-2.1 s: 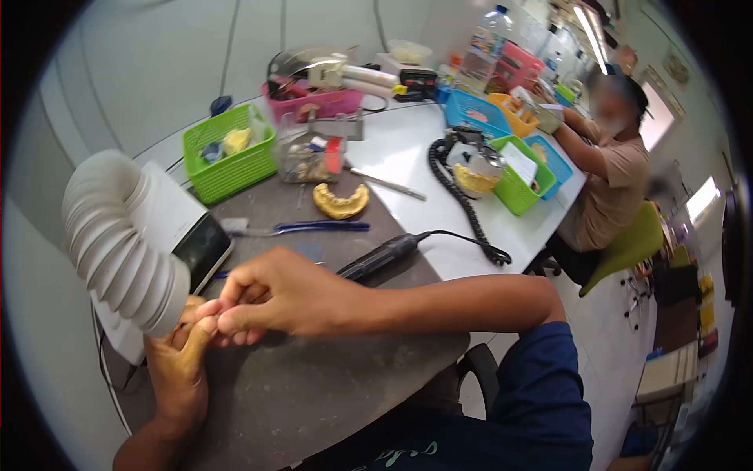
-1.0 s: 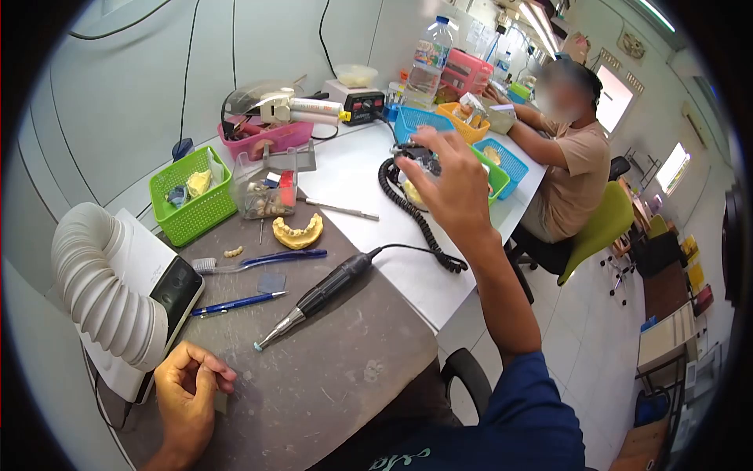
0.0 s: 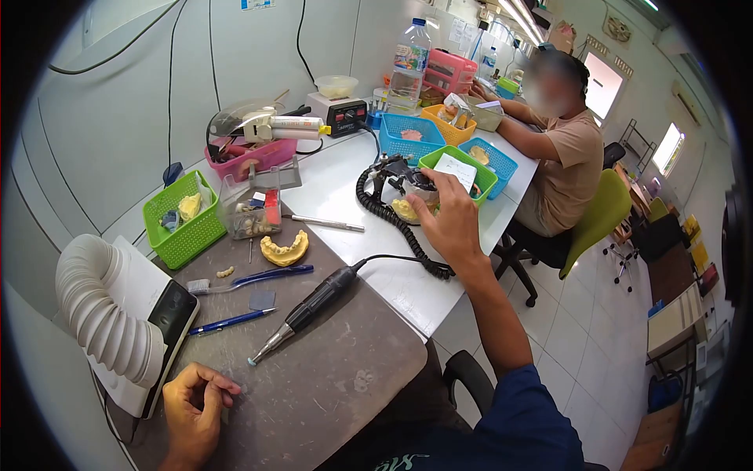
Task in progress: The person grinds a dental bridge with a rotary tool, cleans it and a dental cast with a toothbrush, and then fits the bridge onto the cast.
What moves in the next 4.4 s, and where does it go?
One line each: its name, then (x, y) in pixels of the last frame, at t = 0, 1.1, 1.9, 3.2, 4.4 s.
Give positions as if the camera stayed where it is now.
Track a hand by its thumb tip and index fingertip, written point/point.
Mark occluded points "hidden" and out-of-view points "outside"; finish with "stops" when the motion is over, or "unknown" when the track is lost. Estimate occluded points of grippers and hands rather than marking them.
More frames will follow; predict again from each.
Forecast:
small ivory dental bridge: (225, 272) (225, 272) (225, 272) (209, 282) (213, 358)
dental articulator with mounted casts: (405, 191) (520, 130) (508, 141) hidden hidden
left hand: (215, 378)/(225, 387) (217, 376)/(223, 385) (201, 367)/(209, 376) (206, 397)/(209, 400) (213, 374)/(202, 353)
right hand: (413, 196)/(427, 171) (541, 130)/(536, 119) (513, 144)/(521, 138) (217, 284)/(218, 279) (229, 353)/(225, 339)

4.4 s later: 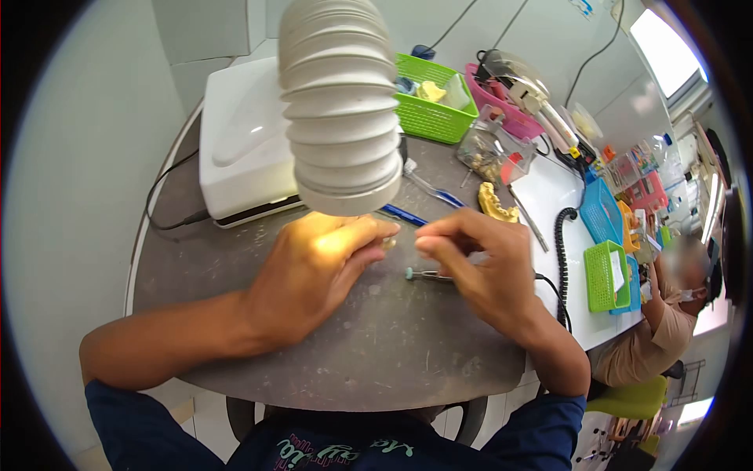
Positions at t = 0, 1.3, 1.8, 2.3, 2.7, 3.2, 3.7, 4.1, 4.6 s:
small ivory dental bridge: (389, 241) (373, 238) (373, 240) stops
blue and clear toothbrush: (432, 190) (459, 238) (449, 251) (462, 248) (445, 259) (466, 240) (471, 234) (467, 235) (451, 251)
left hand: (380, 256)/(395, 230) (372, 220)/(380, 212) (373, 224)/(379, 218) (374, 225)/(377, 215) (375, 228)/(377, 218) (371, 227)/(375, 220) (371, 228)/(375, 223) (374, 224)/(375, 212) (369, 223)/(373, 212)
right hand: (420, 254)/(424, 238) (475, 244)/(459, 224) (476, 244)/(469, 212) (477, 257)/(465, 213) (465, 268)/(451, 225) (487, 252)/(471, 216) (481, 255)/(469, 213) (486, 247)/(474, 205) (467, 257)/(449, 216)

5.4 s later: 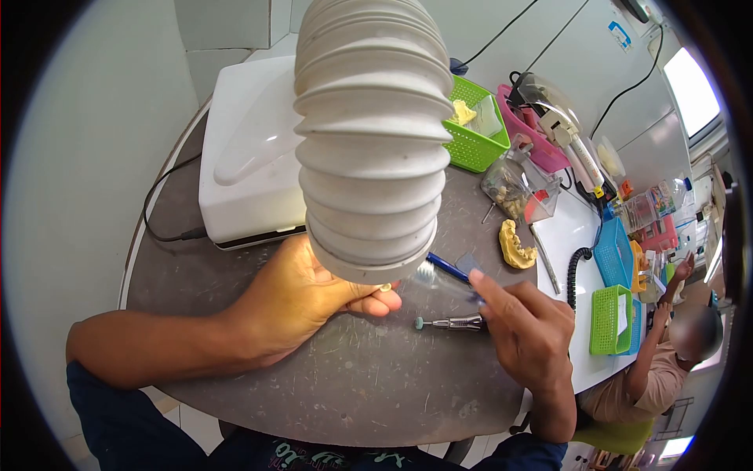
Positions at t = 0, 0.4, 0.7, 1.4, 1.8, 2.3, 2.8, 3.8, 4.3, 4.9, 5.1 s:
small ivory dental bridge: (385, 287) (385, 287) (386, 285) (396, 279) (383, 278) (393, 283) (371, 277) stops
yellow horseshoe-shaped dental cast: (514, 246) (514, 246) (514, 246) (514, 246) (517, 248) (521, 251) (517, 265) (326, 374) (320, 381) (318, 378) (322, 375)
blue and clear toothbrush: (464, 291) (490, 283) (460, 295) (466, 306) (467, 231) (471, 235) (471, 235) (507, 227) (365, 348) (414, 387) (359, 373)
left hand: (388, 270)/(390, 257) (390, 274)/(390, 260) (388, 273)/(389, 256) (391, 271)/(393, 251) (397, 294)/(391, 274) (405, 302)/(405, 281) (366, 291)/(389, 254) (336, 401)/(318, 341) (351, 402)/(290, 307) (340, 395)/(297, 312) (343, 393)/(300, 309)
right hand: (495, 306)/(493, 269) (501, 302)/(499, 262) (498, 303)/(494, 263) (517, 316)/(505, 277) (507, 254)/(509, 232) (524, 270)/(526, 250) (530, 291)/(533, 264) (531, 253)/(524, 232) (431, 397)/(384, 374) (451, 419)/(408, 400) (422, 421)/(372, 400)

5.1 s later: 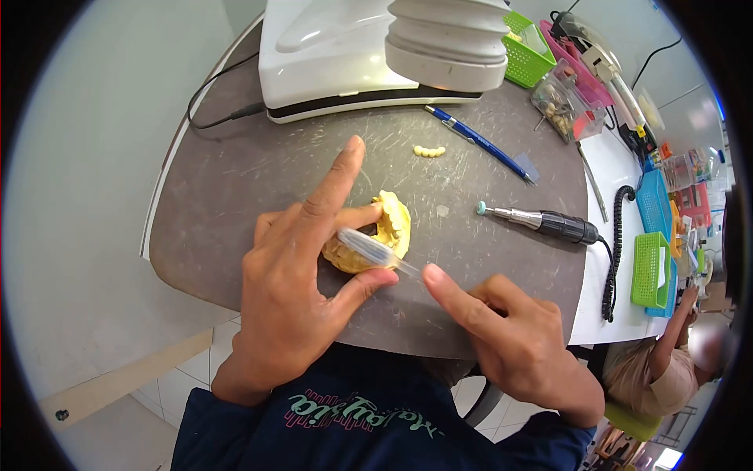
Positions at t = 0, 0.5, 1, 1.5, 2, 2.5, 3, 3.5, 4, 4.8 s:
small ivory dental bridge: (428, 152) (428, 152) (428, 152) (427, 151) (482, 150) (477, 160) (472, 167) (474, 166) (475, 169) (469, 158)
yellow horseshoe-shaped dental cast: (376, 239) (376, 241) (382, 240) (362, 185) (465, 145) (464, 150) (463, 156) (461, 152) (460, 158) (453, 152)
blue and clear toothbrush: (409, 270) (438, 301) (548, 164) (562, 148) stops
left hand: (395, 279)/(362, 146) (392, 279)/(365, 152) (364, 283)/(359, 226) (359, 233)/(366, 153) (457, 163)/(446, 124) (457, 165)/(444, 121) (448, 164)/(439, 119) (455, 163)/(445, 132) (449, 172)/(441, 130) (459, 191)/(437, 123)
right hand: (479, 326)/(431, 280) (493, 338)/(453, 302) (577, 171)/(576, 152) (452, 154)/(448, 142) (499, 165)/(492, 153) (495, 172)/(486, 161) (491, 177)/(482, 157) (492, 170)/(484, 149) (489, 176)/(481, 153) (464, 205)/(481, 150)

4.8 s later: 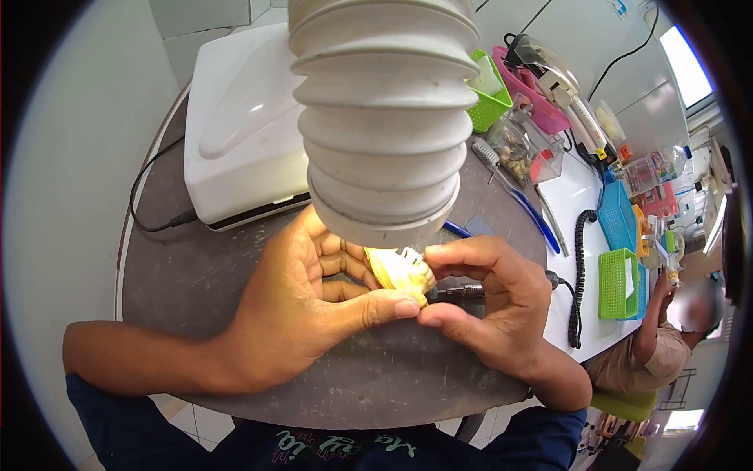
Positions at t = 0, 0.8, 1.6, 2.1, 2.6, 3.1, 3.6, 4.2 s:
small ivory dental bridge: (418, 264) (412, 251) (407, 252) (414, 260) (420, 259) (411, 258) (409, 259) (417, 251)
yellow horseshoe-shaped dental cast: (400, 273) (397, 269) (398, 272) (408, 276) (414, 276) (407, 276) (404, 275) (429, 260)
left hand: (408, 310)/(383, 220) (407, 292)/(399, 226) (398, 288)/(400, 235) (403, 303)/(409, 242) (413, 295)/(407, 246) (397, 302)/(394, 235) (398, 301)/(396, 238) (399, 269)/(406, 240)
right hand: (415, 314)/(430, 254) (415, 301)/(430, 236) (420, 307)/(426, 253) (422, 300)/(438, 244) (424, 303)/(436, 253) (423, 301)/(434, 246) (422, 300)/(432, 244) (424, 291)/(442, 216)

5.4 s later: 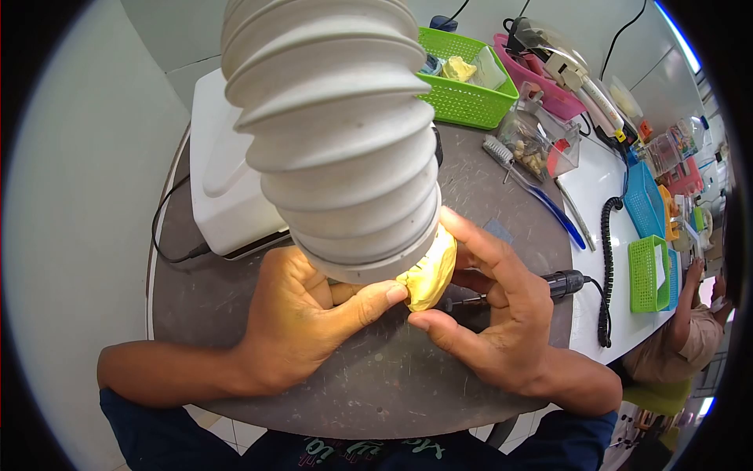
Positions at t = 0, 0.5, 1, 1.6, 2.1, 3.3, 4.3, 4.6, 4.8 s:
small ivory dental bridge: (404, 279) (402, 285) (400, 291) (402, 292) (401, 297) (405, 294) (403, 306) stops
yellow horseshoe-shaped dental cast: (431, 271) (431, 271) (424, 277) (426, 280) (424, 286) (427, 281) (408, 289) (414, 294) (413, 297)
right hand: (418, 317)/(450, 206) (417, 318)/(447, 207) (425, 312)/(438, 210) (424, 311)/(434, 219) (429, 296)/(429, 216) (431, 308)/(436, 220) (426, 312)/(438, 225) (425, 320)/(455, 244) (428, 318)/(457, 252)

